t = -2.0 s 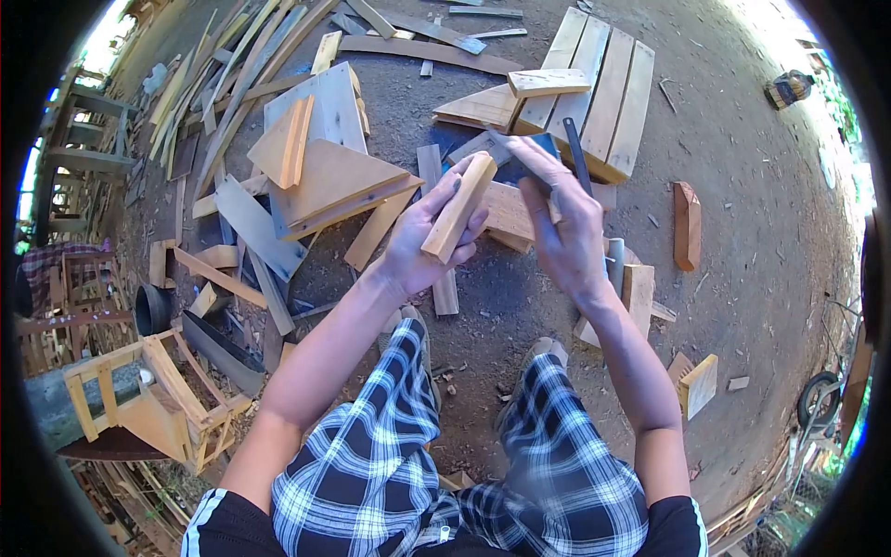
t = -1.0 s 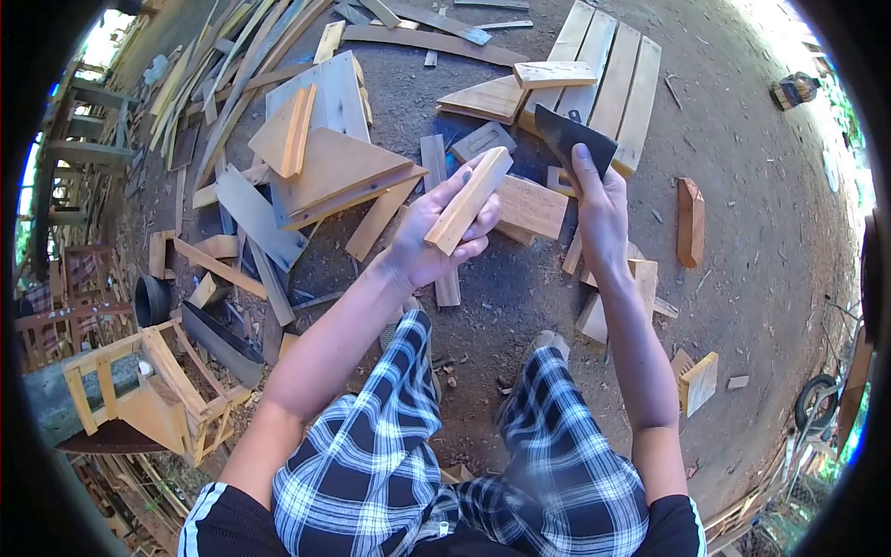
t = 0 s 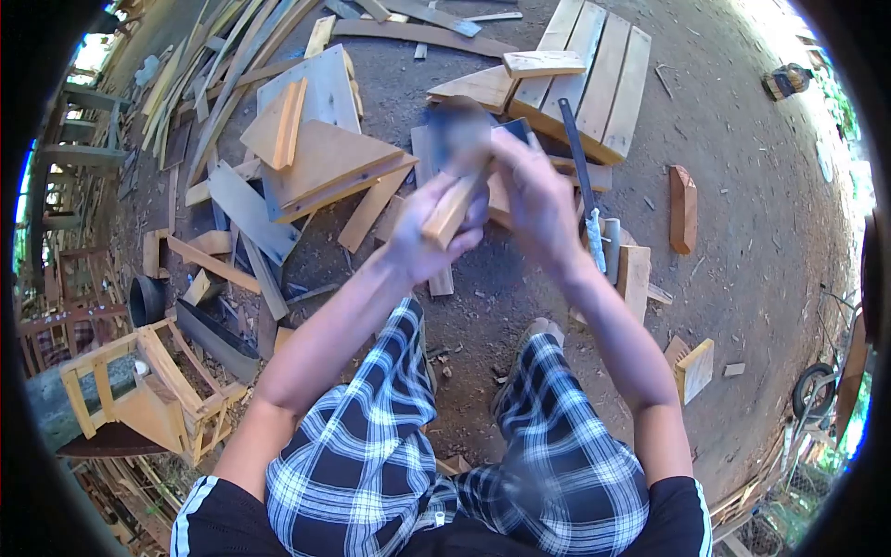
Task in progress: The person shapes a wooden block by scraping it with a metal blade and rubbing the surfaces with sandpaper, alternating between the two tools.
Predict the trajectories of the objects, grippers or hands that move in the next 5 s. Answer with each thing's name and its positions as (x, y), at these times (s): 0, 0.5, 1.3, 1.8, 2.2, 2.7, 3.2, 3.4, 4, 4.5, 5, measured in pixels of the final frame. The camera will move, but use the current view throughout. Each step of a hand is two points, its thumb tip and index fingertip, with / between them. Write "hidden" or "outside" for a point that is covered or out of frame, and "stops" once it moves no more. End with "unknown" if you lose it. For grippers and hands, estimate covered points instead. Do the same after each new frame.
small narrow wooden block: (455, 202) (446, 205) (467, 195) (450, 198) (464, 161) (452, 190) (452, 160) (446, 200) (451, 202) (445, 130) (463, 184)
dark folded sandpaper: (510, 135) (483, 170) (518, 136) (497, 142) (424, 222) (517, 132) (429, 217) (478, 146) (466, 131) (445, 183) (524, 112)
left hand: (446, 161)/(482, 156) (443, 156)/(476, 148) (455, 160)/(492, 153) (448, 158)/(486, 155) (428, 158)/(453, 156) (445, 154)/(480, 159) (437, 158)/(469, 149) (439, 151)/(465, 167) (443, 148)/(475, 150) (426, 141)/(459, 141) (446, 149)/(487, 145)
right hand: (500, 169)/(488, 139) (471, 208)/(454, 171) (508, 153)/(503, 134) (488, 186)/(472, 154) (459, 205)/(440, 175) (515, 163)/(512, 130) (457, 246)/(417, 216) (479, 200)/(462, 154) (475, 189)/(448, 142) (443, 184)/(434, 145) (536, 103)/(518, 106)

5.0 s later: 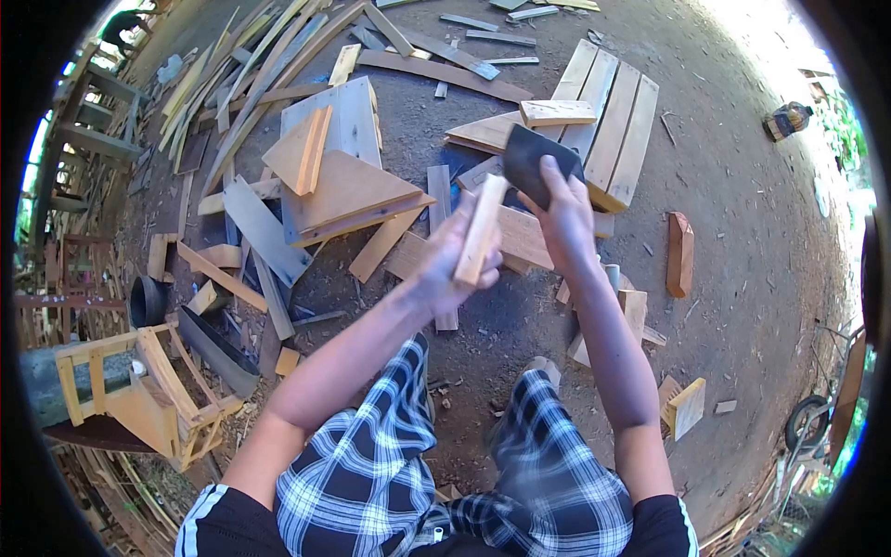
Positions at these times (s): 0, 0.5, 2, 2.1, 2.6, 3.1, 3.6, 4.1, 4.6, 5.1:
small narrow wooden block: (480, 230) (468, 222) (459, 189) (472, 235) (450, 240) (477, 238) (463, 222) (472, 191) (486, 249) (492, 206)
dark folded sandpaper: (540, 164) (503, 170) (443, 238) (520, 176) (483, 205) (524, 169) (545, 176) (469, 230) (527, 183) (556, 196)
left hand: (469, 196)/(504, 194) (461, 192)/(499, 205) (434, 178)/(463, 183) (466, 200)/(502, 201) (451, 187)/(486, 180) (470, 203)/(505, 196) (458, 191)/(499, 188) (452, 191)/(481, 196) (492, 214)/(503, 202) (466, 201)/(491, 190)
right hand: (552, 157)/(535, 158) (498, 201)/(494, 162) (461, 263)/(438, 225) (508, 193)/(501, 174) (479, 248)/(463, 205) (520, 190)/(512, 170) (545, 187)/(530, 191) (479, 259)/(455, 217) (531, 194)/(510, 189) (539, 208)/(545, 194)

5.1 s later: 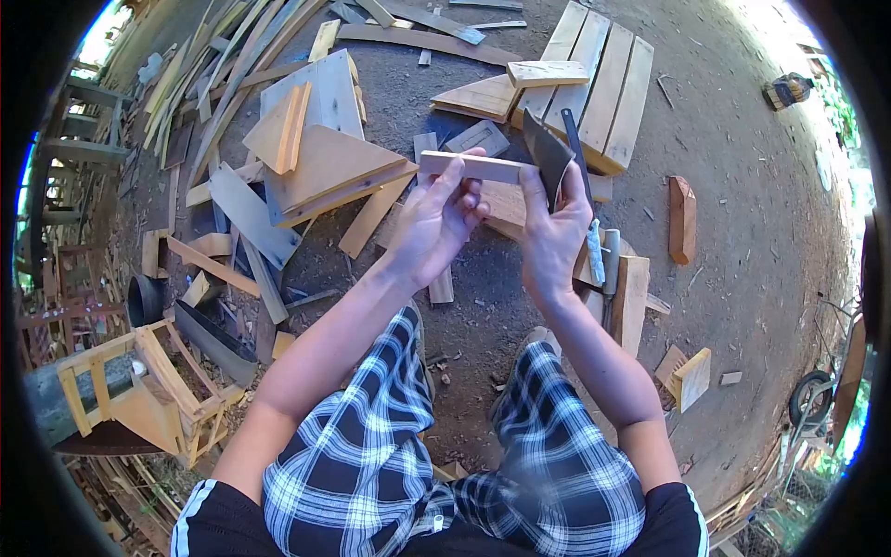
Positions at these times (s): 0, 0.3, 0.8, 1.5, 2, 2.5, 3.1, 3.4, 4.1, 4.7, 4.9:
small narrow wooden block: (477, 168) (448, 192) (449, 202) (458, 166) (450, 210) (450, 203) (448, 201) (453, 173) (450, 207) (448, 161) (427, 207)
dark folded sandpaper: (547, 155) (531, 167) (517, 181) (437, 221) (508, 162) (508, 154) (505, 159) (419, 247) (504, 139) (416, 220) (441, 188)
left hand: (450, 165)/(477, 152) (429, 155)/(465, 167) (444, 167)/(477, 165) (432, 147)/(465, 150) (451, 161)/(482, 166) (437, 163)/(480, 161) (442, 162)/(471, 157) (436, 159)/(464, 154) (448, 163)/(489, 161) (422, 155)/(456, 145) (418, 153)/(451, 144)
right hand: (528, 168)/(535, 153) (537, 181)/(535, 167) (516, 184)/(497, 148) (459, 241)/(424, 199) (509, 192)/(484, 145) (498, 185)/(479, 141) (498, 195)/(481, 152) (441, 258)/(399, 235) (500, 163)/(492, 129) (439, 239)/(399, 204) (457, 207)/(421, 172)

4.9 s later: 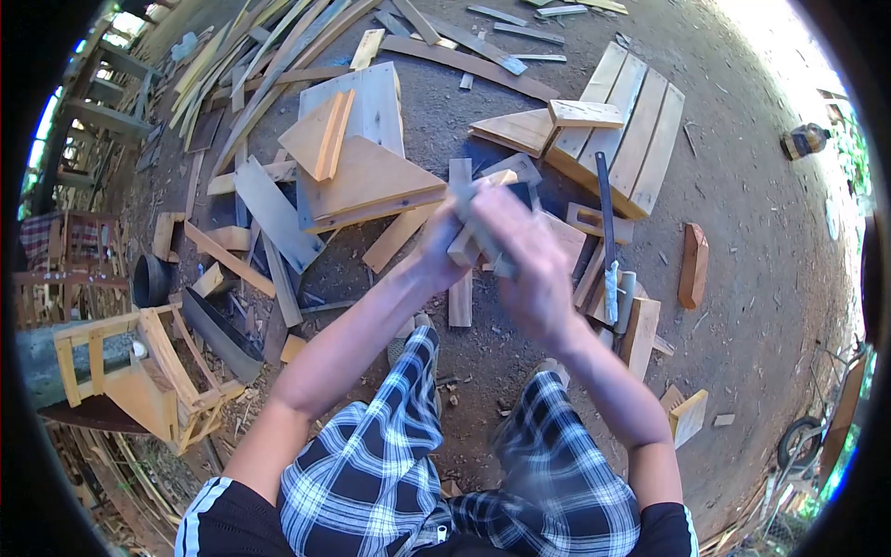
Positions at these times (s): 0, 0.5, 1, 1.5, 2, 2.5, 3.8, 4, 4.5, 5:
small narrow wooden block: (468, 237) (485, 230) (497, 188) (485, 225) (490, 235) (479, 241) (484, 201) (480, 244) (483, 244) (489, 197)
dark folded sandpaper: (491, 223) (526, 182) (482, 242) (574, 187) (527, 187) (520, 199) (455, 260) (525, 192) (520, 211) (468, 245)
left hand: (467, 184)/(498, 178) (482, 190)/(520, 196) (472, 187)/(501, 188) (480, 189)/(517, 190) (488, 198)/(522, 204) (474, 202)/(502, 210) (473, 193)/(495, 202) (486, 202)/(507, 217) (481, 209)/(500, 222) (471, 179)/(500, 182)
right hand: (502, 243)/(476, 206) (521, 212)/(504, 171) (500, 253)/(472, 222) (569, 195)/(557, 187) (524, 226)/(510, 184) (509, 231)/(492, 200) (473, 269)/(451, 242) (517, 217)/(515, 186) (513, 239)/(502, 209) (488, 263)/(460, 235)

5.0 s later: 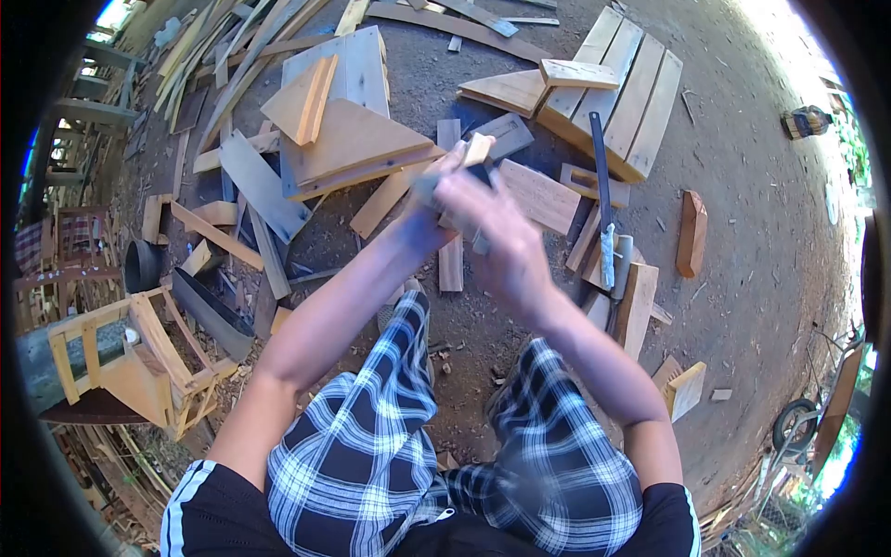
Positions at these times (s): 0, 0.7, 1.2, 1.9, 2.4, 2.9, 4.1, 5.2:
small narrow wooden block: (476, 153) (468, 180) (474, 161) (483, 204) (509, 185) (484, 181) (470, 175) (477, 183)
dark folded sandpaper: (454, 201) (544, 143) (456, 206) (534, 139) (557, 155) (526, 127) (563, 133) (549, 134)
left hand: (457, 135)/(488, 138) (459, 142)/(505, 164) (454, 153)/(489, 157) (478, 156)/(512, 178) (491, 182)/(471, 161) (469, 151)/(499, 149) (455, 136)/(498, 147) (462, 147)/(493, 164)
right hand: (475, 220)/(444, 190) (545, 150)/(535, 145) (464, 226)/(449, 189) (537, 149)/(527, 147) (579, 155)/(554, 161) (534, 152)/(533, 118) (554, 146)/(550, 122) (536, 156)/(540, 122)

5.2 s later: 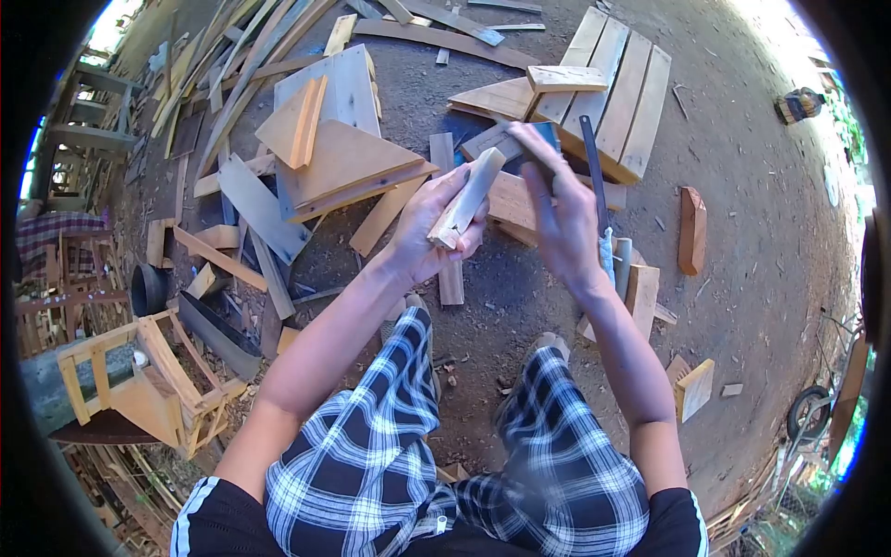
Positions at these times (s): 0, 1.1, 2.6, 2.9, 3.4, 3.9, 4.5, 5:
small narrow wooden block: (466, 198) (467, 199) (465, 199) (468, 160) (460, 196) (478, 175) (461, 212) (466, 217)
dark folded sandpaper: (533, 145) (546, 149) (537, 147) (435, 223) (533, 138) (440, 217) (556, 157) (508, 237)
left hand: (449, 163)/(482, 178) (455, 165)/(489, 153) (457, 163)/(497, 162) (436, 154)/(468, 154) (448, 162)/(492, 161) (448, 167)/(474, 180) (453, 178)/(488, 177) (465, 179)/(508, 187)
right hand: (522, 168)/(524, 133) (548, 160)/(536, 151) (532, 166)/(529, 136) (462, 244)/(430, 208) (535, 154)/(532, 136) (459, 250)/(433, 216) (554, 181)/(552, 146) (521, 259)/(513, 216)

